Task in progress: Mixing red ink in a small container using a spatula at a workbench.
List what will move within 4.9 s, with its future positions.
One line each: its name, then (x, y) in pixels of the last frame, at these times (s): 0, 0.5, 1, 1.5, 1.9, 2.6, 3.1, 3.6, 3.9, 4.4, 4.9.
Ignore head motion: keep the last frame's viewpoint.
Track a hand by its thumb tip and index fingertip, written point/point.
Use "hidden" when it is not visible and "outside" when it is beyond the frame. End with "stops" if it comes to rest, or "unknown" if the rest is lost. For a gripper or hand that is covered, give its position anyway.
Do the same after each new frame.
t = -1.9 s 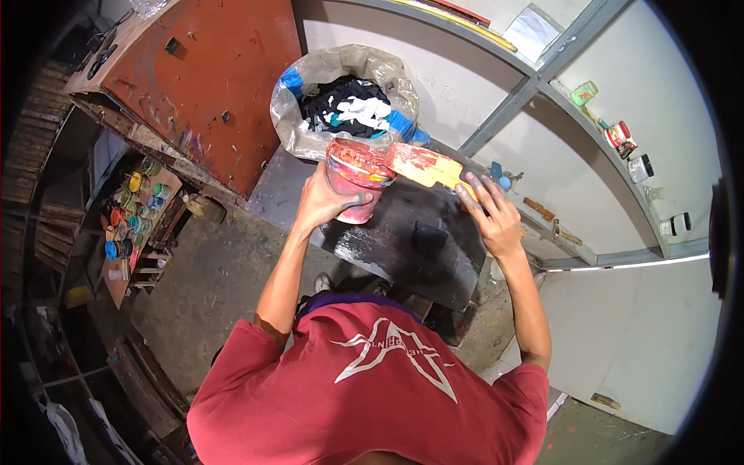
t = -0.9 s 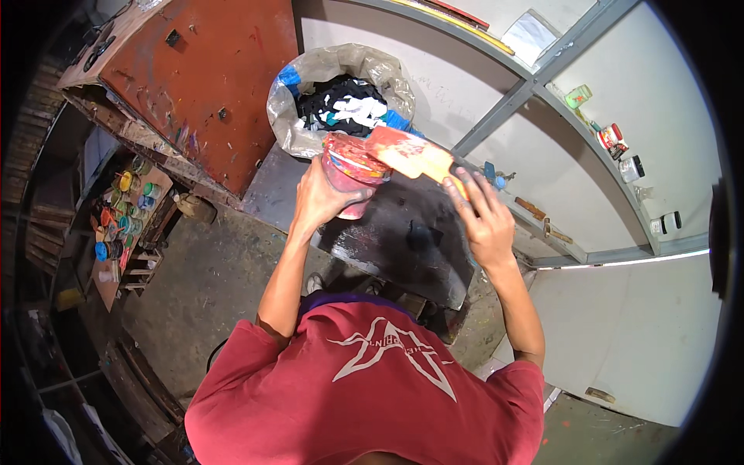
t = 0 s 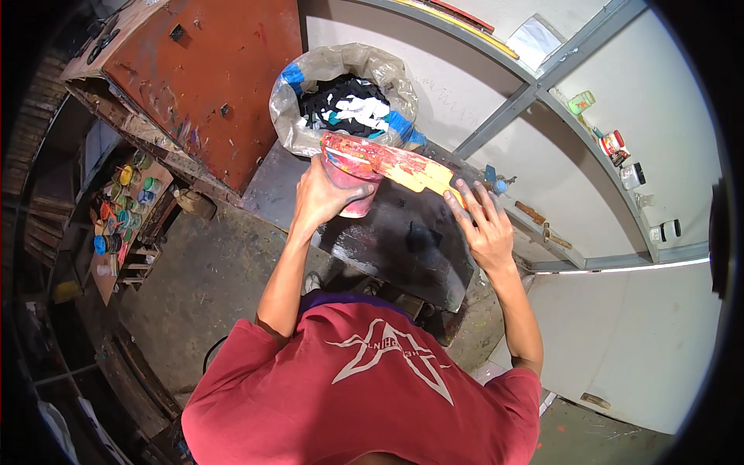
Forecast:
paint-stained red ink bucket: (352, 173) (360, 169) (357, 162) (361, 161) (362, 162) (362, 163) (370, 165) (379, 164) stops
ink-covered yellow spatula: (423, 174) (440, 173) (419, 176) (437, 166) (430, 176) (430, 174) (428, 171) (423, 161) (414, 154) (414, 128) (454, 161)
left hand: (370, 191)/(331, 158) (374, 195)/(333, 159) (370, 190)/(328, 147) (367, 194)/(330, 145) (372, 196)/(332, 144) (371, 196)/(333, 145) (375, 199)/(341, 144) (379, 198)/(358, 139) stops
right hand: (466, 215)/(447, 192) (487, 222)/(462, 188) (456, 224)/(439, 190) (480, 225)/(455, 188) (464, 226)/(446, 193) (462, 223)/(447, 191) (459, 224)/(443, 185) (441, 213)/(439, 178) (433, 203)/(431, 169) (449, 187)/(436, 141) (493, 232)/(471, 180)

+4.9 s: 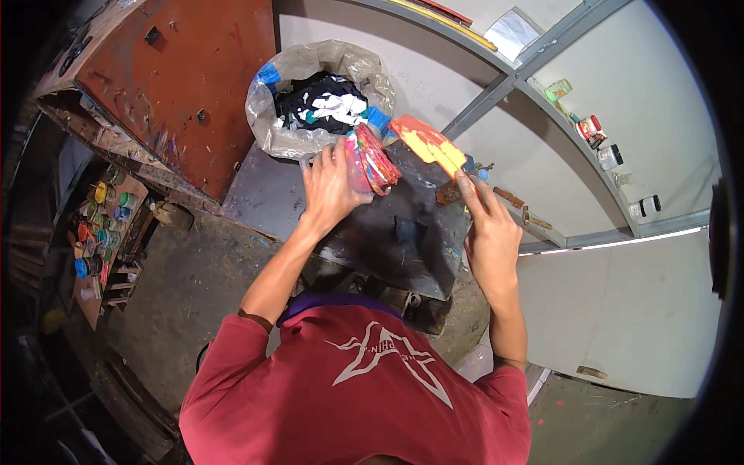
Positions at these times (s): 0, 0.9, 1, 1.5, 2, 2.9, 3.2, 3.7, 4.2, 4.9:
paint-stained red ink bucket: (366, 163) (309, 181) (307, 187) (300, 214) (333, 183) (332, 161) (337, 159) (346, 162) (346, 167) (346, 190)
ink-covered yellow spatula: (443, 156) (428, 182) (425, 184) (414, 186) (433, 159) (416, 187) (417, 194) (422, 205) (422, 213) (422, 201)
left hand: (365, 197)/(340, 137) (311, 166)/(349, 172) (308, 171)/(349, 177) (315, 188)/(350, 187) (346, 224)/(310, 153) (344, 199)/(307, 141) (348, 196)/(309, 137) (354, 200)/(317, 138) (352, 203)/(316, 144) (334, 206)/(332, 172)
right hand: (484, 222)/(461, 173) (482, 226)/(466, 197) (479, 225)/(463, 198) (464, 209)/(451, 192) (468, 210)/(459, 181) (469, 209)/(448, 184) (476, 218)/(452, 190) (478, 233)/(457, 205) (475, 238)/(454, 214) (417, 212)/(411, 216)

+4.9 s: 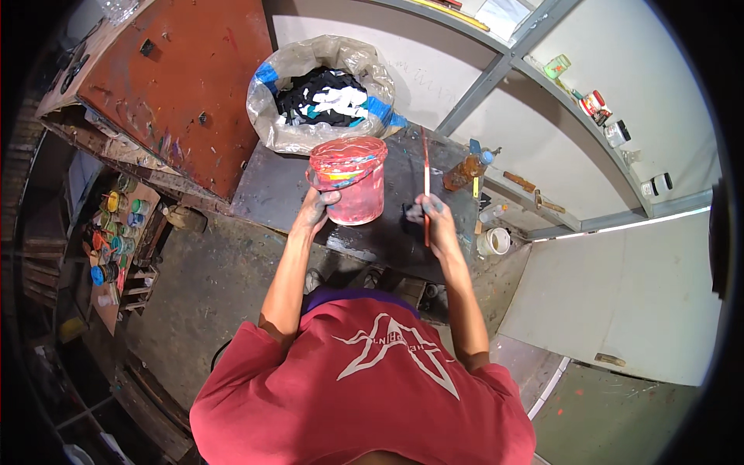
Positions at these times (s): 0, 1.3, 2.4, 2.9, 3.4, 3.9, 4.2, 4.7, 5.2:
paint-stained red ink bucket: (349, 180) (343, 183) (323, 175) (339, 187) (364, 195) (376, 206) (381, 214) (351, 158) (337, 149)
ink-covered yellow spatula: (427, 186) (446, 151) (431, 156) (417, 153) (430, 165) (423, 166) (418, 171) (448, 161) (438, 150)
left hand: (336, 196)/(334, 163) (300, 191)/(334, 167) (306, 184)/(306, 148) (300, 182)/(323, 167) (355, 199)/(355, 168) (342, 206)/(366, 188) (347, 208)/(374, 192) (360, 191)/(317, 133) (352, 183)/(298, 122)
right hand: (422, 198)/(416, 202) (461, 208)/(462, 178) (469, 187)/(457, 173) (457, 188)/(442, 171) (474, 203)/(459, 187) (469, 209)/(455, 187) (468, 214)/(451, 191) (480, 206)/(465, 186) (470, 189)/(456, 171)

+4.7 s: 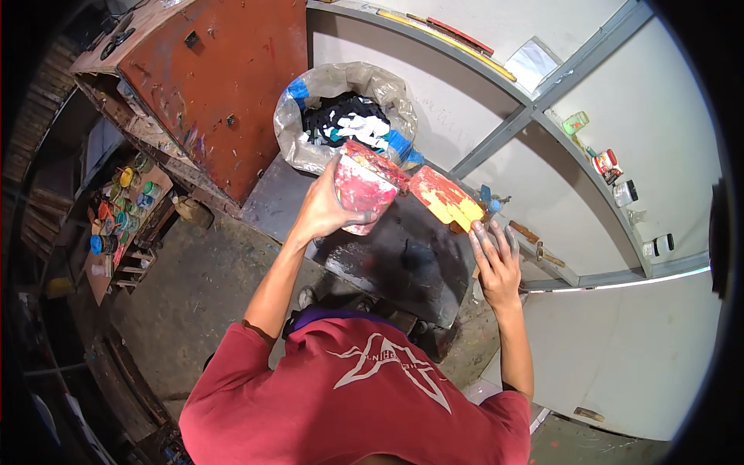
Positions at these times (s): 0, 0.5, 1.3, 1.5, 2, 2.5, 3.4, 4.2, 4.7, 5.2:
paint-stained red ink bucket: (366, 187) (355, 177) (361, 180) (362, 179) (363, 173) (367, 173) (364, 167) (369, 169) (375, 174) (363, 182)
ink-covered yellow spatula: (457, 206) (450, 193) (450, 193) (450, 189) (447, 181) (446, 179) (432, 165) (428, 158) (441, 121) (462, 170)
left hand: (369, 221)/(339, 157) (364, 213)/(323, 144) (365, 214)/(327, 145) (369, 214)/(327, 146) (370, 210)/(325, 143) (374, 215)/(330, 145) (367, 211)/(328, 140) (372, 211)/(339, 142) (377, 215)/(340, 144) (368, 224)/(334, 146)
right hand: (481, 253)/(470, 232) (473, 236)/(464, 216) (482, 234)/(467, 215) (480, 232)/(467, 211) (477, 230)/(465, 207) (479, 230)/(465, 204) (475, 223)/(454, 192) (454, 219)/(447, 187) (492, 206)/(461, 145) (498, 213)/(481, 191)

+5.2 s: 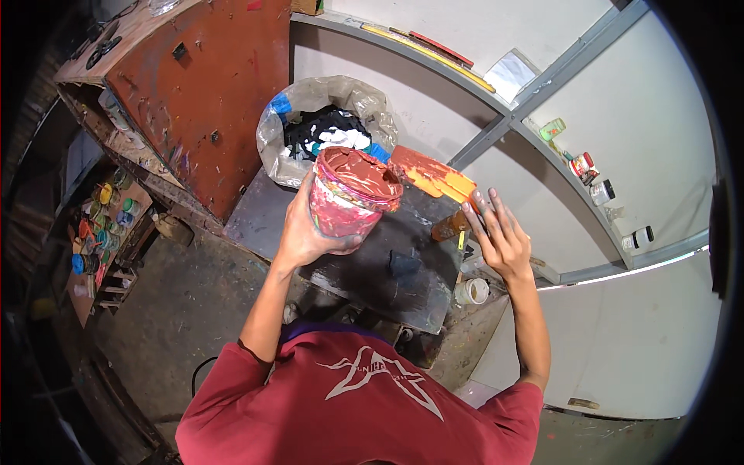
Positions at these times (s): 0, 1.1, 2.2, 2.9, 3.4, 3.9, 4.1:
paint-stained red ink bucket: (352, 198) (347, 208) (339, 198) (343, 182) (352, 174) (363, 176) (366, 180)
ink-covered yellow spatula: (448, 183) (434, 198) (439, 216) (459, 193) (439, 199) (440, 210) (442, 211)
left hand: (358, 238)/(322, 162) (350, 252)/(326, 169) (340, 249)/(313, 161) (350, 226)/(307, 151) (347, 217)/(326, 144) (352, 219)/(352, 150) (351, 220)/(360, 152)
right hand: (482, 222)/(467, 201) (484, 220)/(473, 191) (498, 229)/(475, 207) (479, 237)/(482, 213) (480, 265)/(459, 230) (468, 276)/(465, 249) (466, 279)/(466, 252)

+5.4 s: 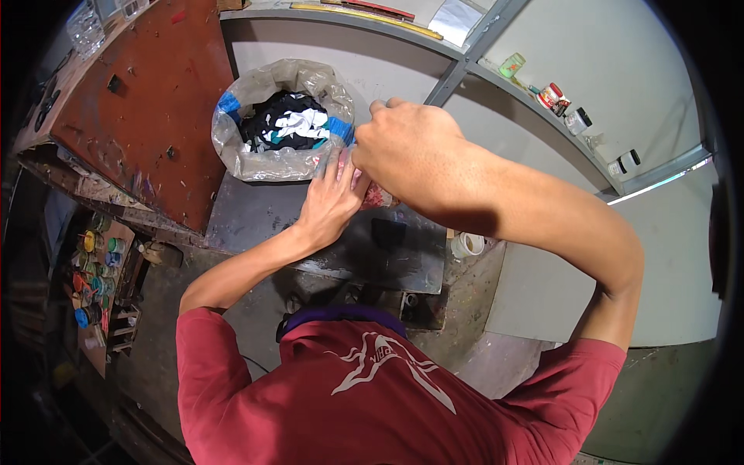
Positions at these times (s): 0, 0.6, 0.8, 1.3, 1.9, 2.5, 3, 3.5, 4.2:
paint-stained red ink bucket: (374, 189) (340, 155) (321, 152) (304, 165) (268, 168) (265, 199) (268, 208) (269, 205) (282, 202)
ink-covered yellow spatula: hidden (430, 104) (434, 133) (399, 172) (437, 129) (386, 145) (384, 154) (374, 150) (353, 143)
left hand: (350, 201)/(368, 168) (332, 196)/(318, 134) (325, 197)/(284, 133) (323, 211)/(263, 145) (287, 213)/(239, 154) (271, 191)/(306, 175) (279, 198)/(313, 190) (273, 203)/(311, 188) (274, 205)/(322, 189)
right hand: (396, 178)/(388, 160) (504, 163)/(470, 124) (480, 182)/(468, 151) (461, 182)/(432, 160) (481, 165)/(468, 146) (435, 180)/(426, 157) (443, 184)/(424, 167) (432, 183)/(408, 170) (431, 186)/(397, 163)

